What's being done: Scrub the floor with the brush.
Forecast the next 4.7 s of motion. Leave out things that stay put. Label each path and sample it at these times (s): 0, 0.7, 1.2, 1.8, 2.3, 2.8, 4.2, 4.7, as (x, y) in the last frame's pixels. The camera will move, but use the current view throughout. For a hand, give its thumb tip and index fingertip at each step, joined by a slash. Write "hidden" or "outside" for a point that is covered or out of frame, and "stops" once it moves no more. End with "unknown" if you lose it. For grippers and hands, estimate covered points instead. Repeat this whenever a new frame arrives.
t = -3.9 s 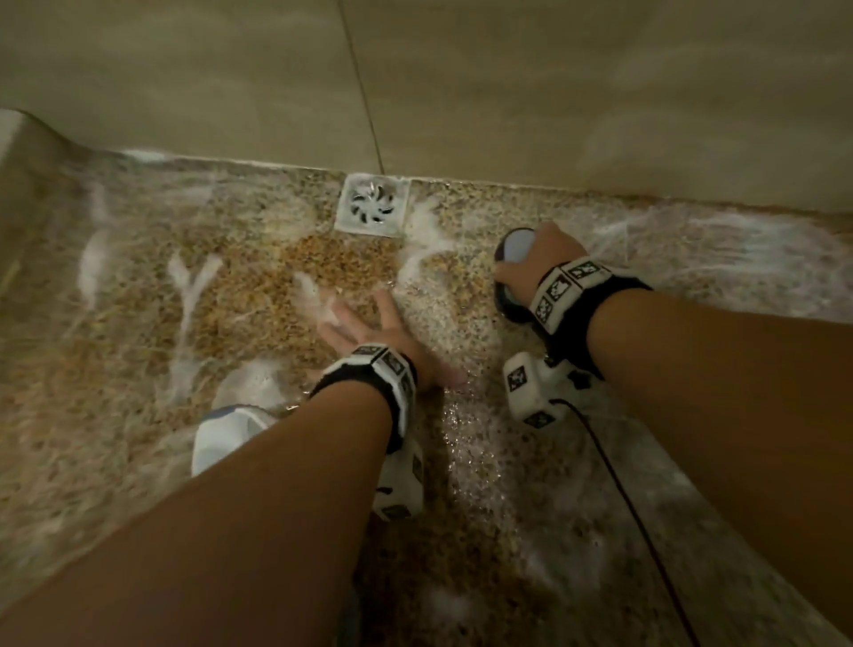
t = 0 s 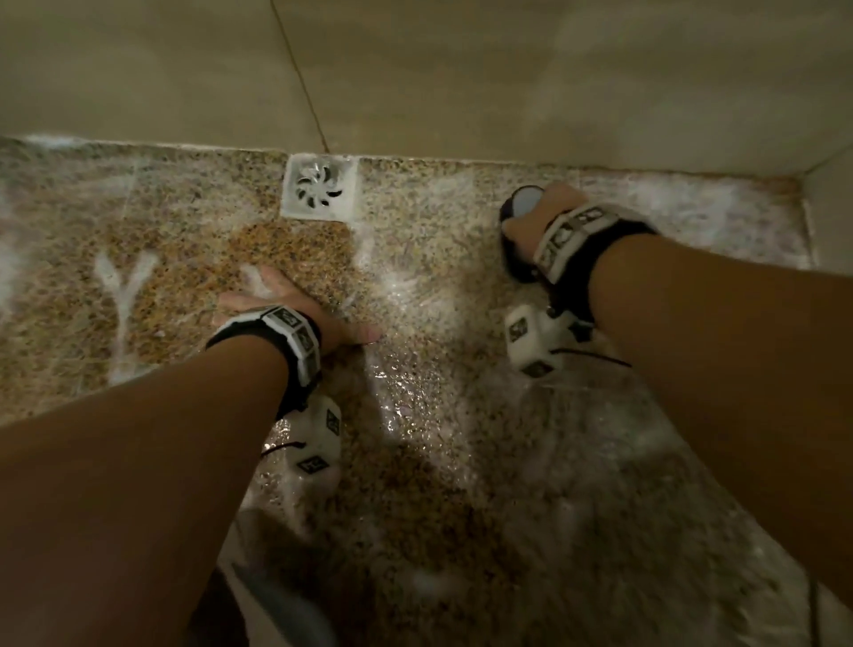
black and grey scrub brush: (524, 232) (385, 296) (229, 375) (266, 265) (234, 237) (240, 260) (751, 562) (800, 646)
left hand: (382, 329)/(258, 263) (323, 367)/(225, 300) (242, 422)/(125, 375) (268, 385)/(124, 357) (260, 380)/(117, 358) (260, 380)/(122, 356) (690, 465)/(683, 338) (711, 510)/(692, 348)
right hand: (504, 229)/(526, 213) (365, 294)/(383, 282) (233, 392)/(225, 338) (262, 281)/(253, 232) (220, 257)/(223, 212) (236, 285)/(232, 221) (720, 562)/(797, 545) (781, 629)/outside

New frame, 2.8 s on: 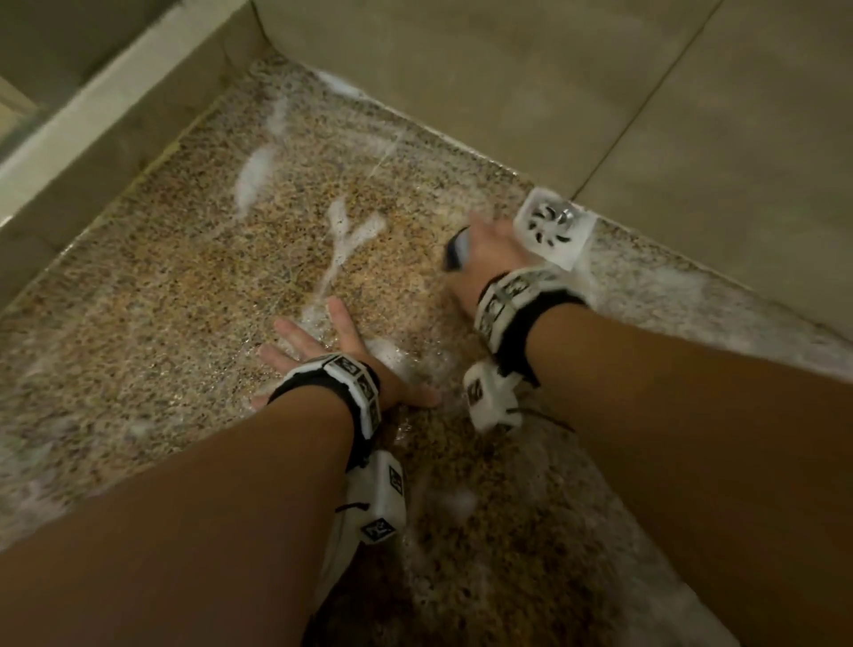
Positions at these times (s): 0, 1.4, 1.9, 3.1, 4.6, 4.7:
black and grey scrub brush: (462, 261) outside outside outside outside outside
left hand: (450, 384)/(328, 299) outside outside outside unknown
right hand: (451, 283)/(471, 224) outside outside outside outside outside

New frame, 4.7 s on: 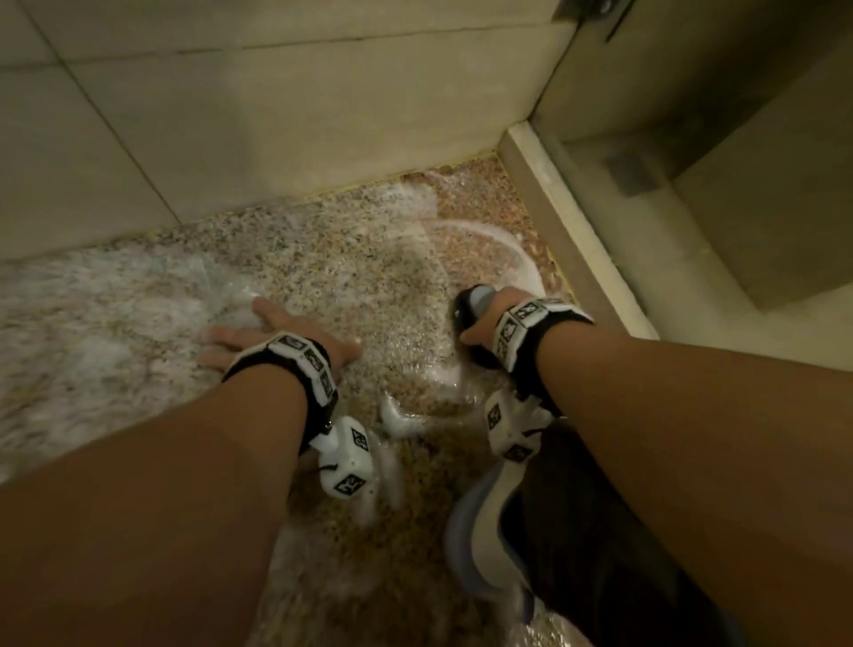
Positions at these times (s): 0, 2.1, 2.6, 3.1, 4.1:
black and grey scrub brush: (477, 320) (361, 372) outside outside outside
left hand: (378, 322)/(245, 315) (289, 434)/(197, 373) unknown
right hand: (462, 333)/(485, 316) (347, 351)/(369, 360) outside outside outside

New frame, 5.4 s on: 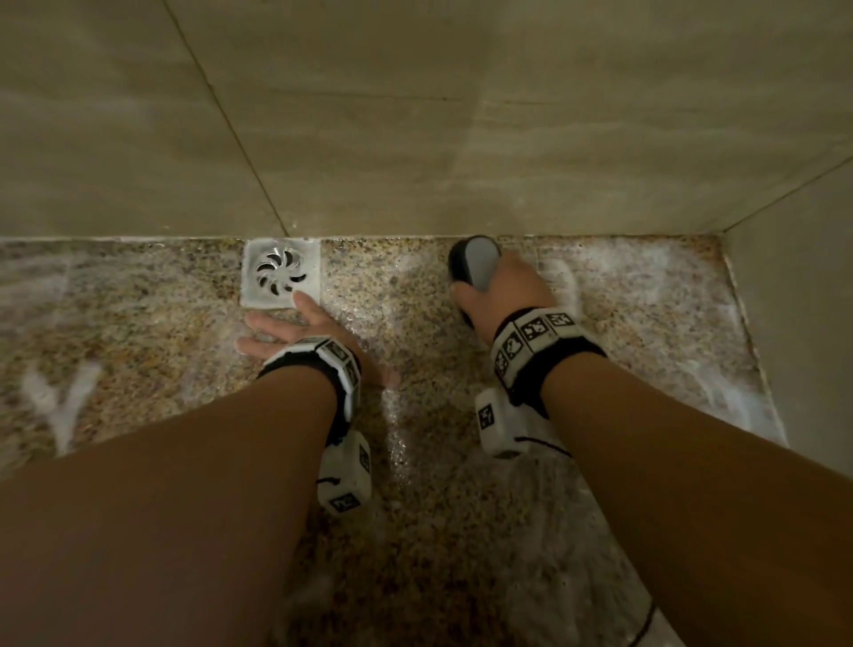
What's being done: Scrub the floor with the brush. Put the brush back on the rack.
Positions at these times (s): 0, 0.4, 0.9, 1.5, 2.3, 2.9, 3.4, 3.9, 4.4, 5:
black and grey scrub brush: (476, 275) (478, 279) (420, 322) (450, 282) (443, 302) (498, 364) (470, 487) (368, 568) hidden hidden
left hand: (410, 363)/(293, 295) (401, 364)/(290, 297) (395, 371)/(299, 293) (393, 362)/(292, 297) (398, 355)/(291, 296) (396, 400)/(338, 361) (416, 507)/(378, 515) outside unknown
right hand: (455, 290)/(496, 270) (463, 291)/(501, 276) (412, 343)/(443, 309) (432, 309)/(470, 290) (428, 309)/(472, 291) (486, 363)/(525, 361) (456, 510)/(505, 455) (370, 641)/(447, 561) unknown

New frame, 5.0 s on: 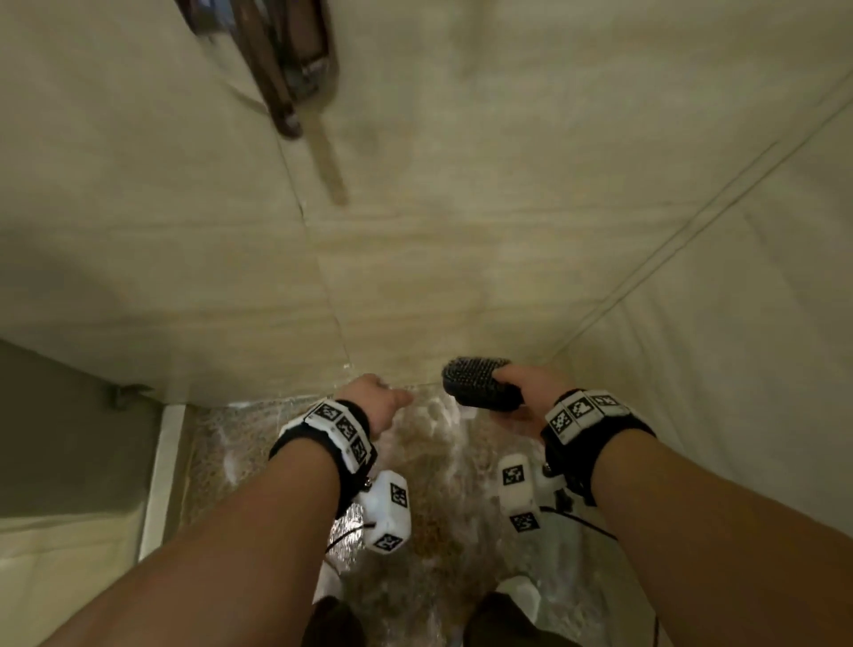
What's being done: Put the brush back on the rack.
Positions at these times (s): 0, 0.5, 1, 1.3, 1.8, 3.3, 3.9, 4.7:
black and grey scrub brush: (482, 383) (578, 178) outside hidden hidden hidden hidden hidden
left hand: (414, 388)/(393, 393) (477, 198)/(442, 207) outside outside unknown
right hand: (493, 370)/(501, 379) (611, 149)/(609, 175) outside unknown

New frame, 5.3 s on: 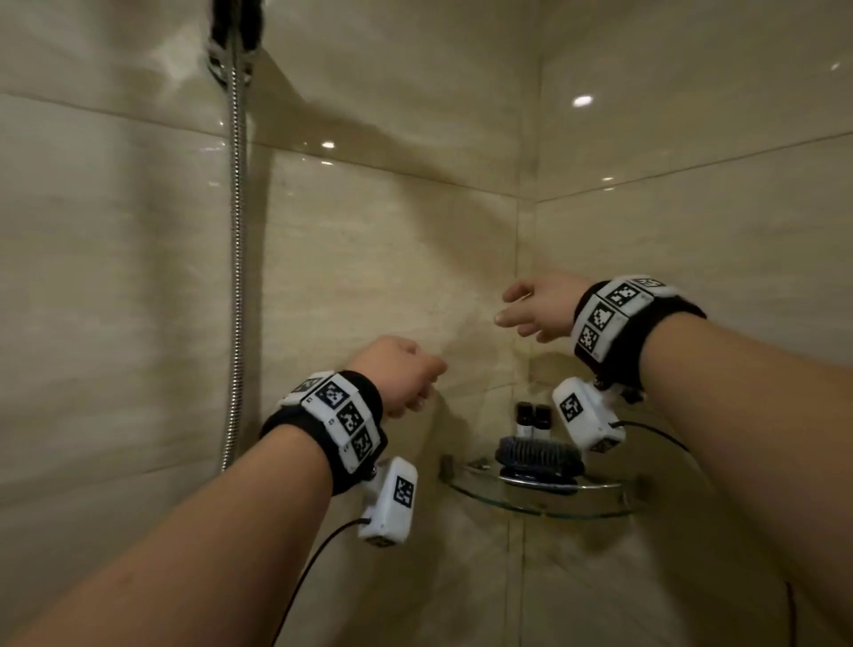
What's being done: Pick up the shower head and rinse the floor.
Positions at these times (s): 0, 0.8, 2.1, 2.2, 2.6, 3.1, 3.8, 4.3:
chrome handheld shower head: hidden outside outside outside outside outside (563, 118) (804, 643)
left hand: (442, 363)/(432, 376) (271, 239)/(263, 256) (210, 167)/(194, 206) (210, 165)/(194, 204) (218, 134)/(194, 167) (231, 151)/(215, 180) (316, 391)/(285, 422) outside
right hand: (491, 319)/(502, 301) (284, 116)/(306, 126) unknown

